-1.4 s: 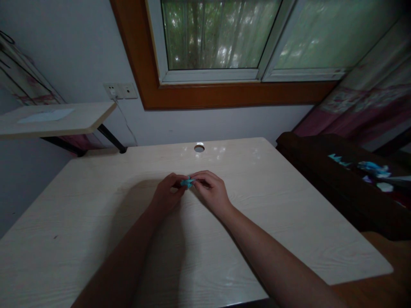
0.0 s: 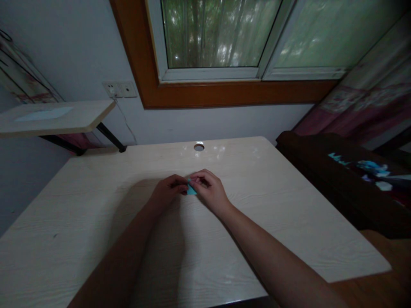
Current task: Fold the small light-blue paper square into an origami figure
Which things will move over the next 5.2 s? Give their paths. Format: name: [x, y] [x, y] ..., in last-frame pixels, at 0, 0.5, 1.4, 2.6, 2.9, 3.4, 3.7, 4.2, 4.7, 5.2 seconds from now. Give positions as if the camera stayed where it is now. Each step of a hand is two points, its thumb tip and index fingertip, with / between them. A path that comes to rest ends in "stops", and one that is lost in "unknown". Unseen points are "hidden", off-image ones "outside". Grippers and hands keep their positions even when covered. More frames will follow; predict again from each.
small light-blue folded paper: [191, 189] [188, 184] stops
left hand: [187, 187]/[186, 184] [185, 185]/[185, 180] [182, 180]/[182, 175] [184, 185]/[181, 180] [182, 185]/[182, 181] [179, 181]/[182, 180] [177, 179]/[182, 178] [181, 181]/[184, 180] [182, 181]/[182, 181] [184, 184]/[184, 182]

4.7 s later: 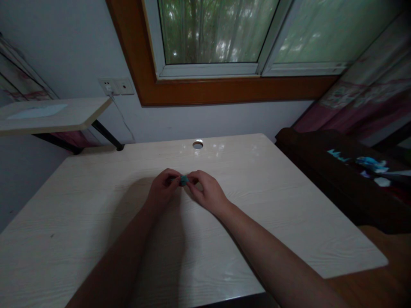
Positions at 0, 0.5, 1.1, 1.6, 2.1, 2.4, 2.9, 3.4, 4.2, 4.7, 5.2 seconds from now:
small light-blue folded paper: [184, 181] [186, 180] [186, 182] [185, 182] [186, 182] [184, 181] [188, 183] [190, 185] [190, 180] [192, 184] [193, 185]
left hand: [181, 179]/[181, 179] [183, 182]/[183, 180] [183, 181]/[183, 180] [181, 180]/[179, 178] [182, 182]/[182, 181] [179, 179]/[180, 179] [183, 184]/[184, 176] [188, 189]/[185, 182] [185, 183]/[183, 182] [188, 186]/[186, 184] [188, 187]/[186, 185]
right hand: [190, 184]/[186, 180] [189, 183]/[186, 178] [190, 181]/[187, 181] [192, 181]/[189, 180] [192, 181]/[189, 181] [191, 181]/[190, 180] [191, 179]/[191, 177] [192, 178]/[192, 177] [193, 177]/[193, 171] [192, 178]/[194, 173] [192, 179]/[195, 174]

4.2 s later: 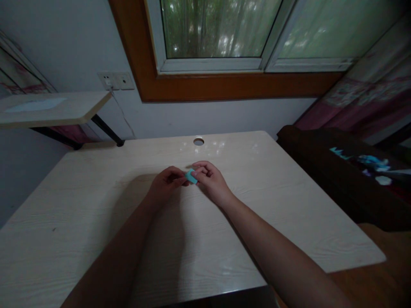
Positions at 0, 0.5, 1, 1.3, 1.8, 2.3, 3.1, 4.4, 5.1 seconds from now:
left hand: [186, 179]/[183, 178] [188, 182]/[187, 179] [188, 183]/[187, 181] [189, 184]/[187, 183] [188, 184]/[191, 181] [187, 184]/[191, 182] [184, 182]/[186, 180] [183, 181]/[187, 178] [182, 178]/[180, 178]

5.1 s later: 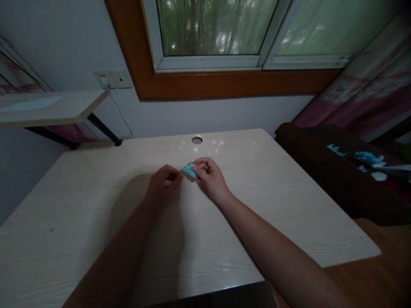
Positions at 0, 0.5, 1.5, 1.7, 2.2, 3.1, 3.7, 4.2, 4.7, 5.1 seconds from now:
small light-blue folded paper: [189, 170] [186, 173] [185, 179] [185, 180] [187, 182] [187, 183] [187, 186] stops
right hand: [194, 168]/[196, 164] [188, 177]/[189, 167] [187, 176]/[187, 174] [187, 178]/[186, 174] [185, 180]/[187, 178] [185, 178]/[187, 180] [185, 181]/[187, 183] stops

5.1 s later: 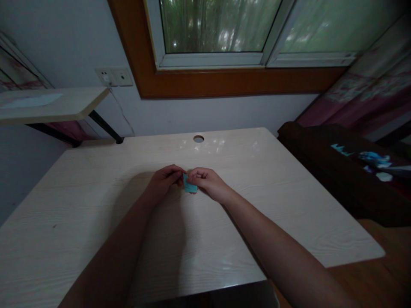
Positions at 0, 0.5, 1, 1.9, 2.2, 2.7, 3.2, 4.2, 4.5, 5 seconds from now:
small light-blue folded paper: [189, 185] [189, 186] [190, 186] [186, 182] [185, 178] [187, 177] [184, 175] stops
left hand: [182, 173]/[184, 175] [183, 176]/[186, 177] [183, 175]/[185, 178] [181, 171]/[182, 176] [179, 169]/[180, 174] [183, 172]/[182, 167] [185, 174]/[181, 179] [181, 169]/[182, 176] [180, 169]/[181, 175] [182, 170]/[184, 169]
right hand: [187, 180]/[189, 182] [188, 181]/[189, 183] [187, 181]/[190, 182] [187, 179]/[188, 178] [186, 180]/[185, 172] [186, 178]/[191, 174] [186, 178]/[187, 178] [187, 175]/[188, 179] stops

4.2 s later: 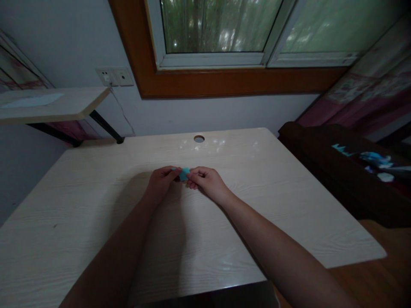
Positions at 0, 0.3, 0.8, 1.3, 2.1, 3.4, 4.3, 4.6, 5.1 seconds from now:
small light-blue folded paper: [184, 175] [184, 174] [185, 173] [184, 172] [184, 171] [184, 172] [182, 172] [176, 168] [183, 173]
left hand: [181, 169]/[182, 176] [180, 169]/[182, 175] [183, 170]/[184, 169] [174, 166]/[178, 165] [175, 165]/[178, 166] [165, 160]/[175, 161] [181, 170]/[178, 177] [175, 166]/[171, 176] [182, 171]/[180, 176]

